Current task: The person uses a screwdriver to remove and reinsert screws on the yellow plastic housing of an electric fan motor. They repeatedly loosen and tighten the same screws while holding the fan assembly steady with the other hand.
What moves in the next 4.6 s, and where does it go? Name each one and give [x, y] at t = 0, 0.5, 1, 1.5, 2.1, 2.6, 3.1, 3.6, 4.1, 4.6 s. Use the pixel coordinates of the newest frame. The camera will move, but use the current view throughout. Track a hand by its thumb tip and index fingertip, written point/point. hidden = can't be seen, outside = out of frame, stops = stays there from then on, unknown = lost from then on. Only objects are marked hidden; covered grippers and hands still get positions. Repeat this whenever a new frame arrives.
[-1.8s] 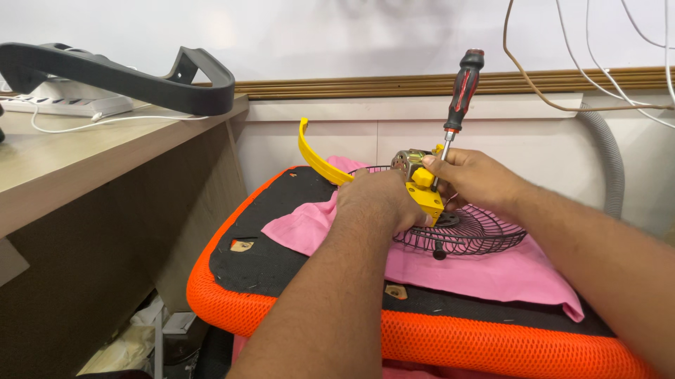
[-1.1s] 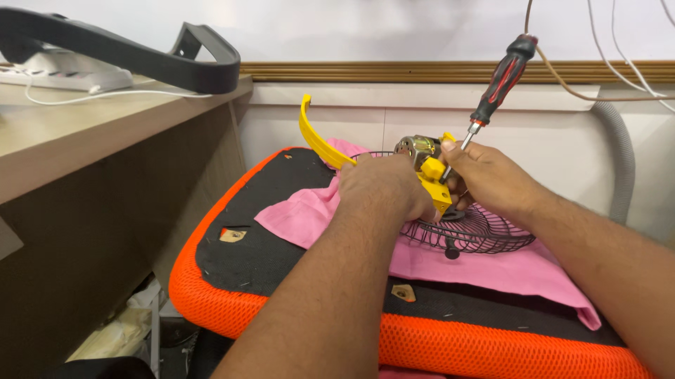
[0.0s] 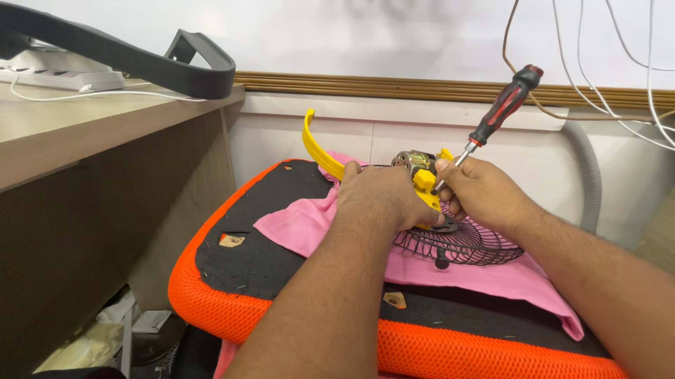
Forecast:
red and black screwdriver: [483, 132] [471, 134] [471, 130] [476, 133] [467, 129] [467, 129] [462, 129] [455, 127] [469, 131] [464, 130]
left hand: [437, 229]/[405, 202] [450, 233]/[407, 196] [452, 231]/[401, 192] [443, 237]/[403, 196] [444, 240]/[402, 195] [446, 238]/[400, 191] [444, 238]/[400, 188] [445, 236]/[400, 181] [441, 235]/[401, 186] [435, 237]/[397, 189]
right hand: [443, 162]/[445, 195] [440, 172]/[440, 195] [439, 171]/[437, 191] [442, 173]/[438, 193] [445, 169]/[431, 183] [446, 166]/[431, 178] [446, 166]/[433, 176] [440, 167]/[434, 170] stops

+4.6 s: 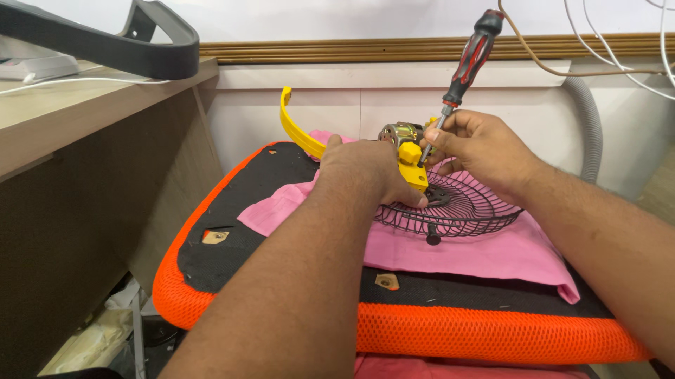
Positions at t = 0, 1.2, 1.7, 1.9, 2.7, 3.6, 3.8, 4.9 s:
red and black screwdriver: [456, 93] [403, 84] [416, 93] [411, 97] [414, 103] [412, 111] [405, 129] [417, 108]
fan assembly with yellow motor housing and black wire grille: [416, 178] [410, 177] [410, 185] [410, 184] [405, 191] stops
left hand: [425, 211]/[385, 161] [411, 209]/[392, 165] [414, 212]/[392, 175] [414, 212]/[389, 172] [401, 175]/[392, 165] [397, 175]/[388, 167] [396, 175]/[388, 166] [402, 182]/[386, 161]
right hand: [430, 131]/[428, 139] [397, 116]/[392, 122] [404, 126]/[398, 130] [401, 133]/[398, 141] [395, 138]/[396, 142] [402, 139]/[403, 146] [402, 120]/[395, 118] [406, 116]/[408, 112]

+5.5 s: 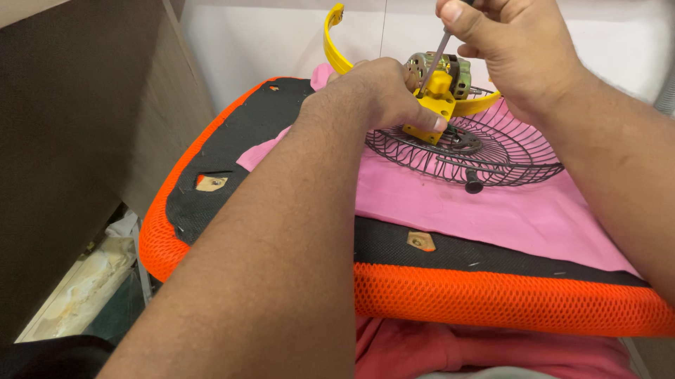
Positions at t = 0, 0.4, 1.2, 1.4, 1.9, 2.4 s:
red and black screwdriver: [451, 26] [470, 14] [463, 29] [456, 43] [458, 50] [450, 83]
fan assembly with yellow motor housing and black wire grille: [433, 113] [435, 116] [438, 122] [440, 124] [444, 128] [443, 130]
left hand: [439, 135]/[411, 102] [433, 153]/[413, 97] [435, 162]/[418, 106] [438, 161]/[416, 110] [442, 163]/[419, 119] [436, 165]/[418, 114]
right hand: [446, 10]/[446, 13] [458, 17]/[447, 11] [475, 23]/[446, 22] [479, 33]/[461, 42] [480, 46]/[460, 48] [492, 65]/[472, 72]

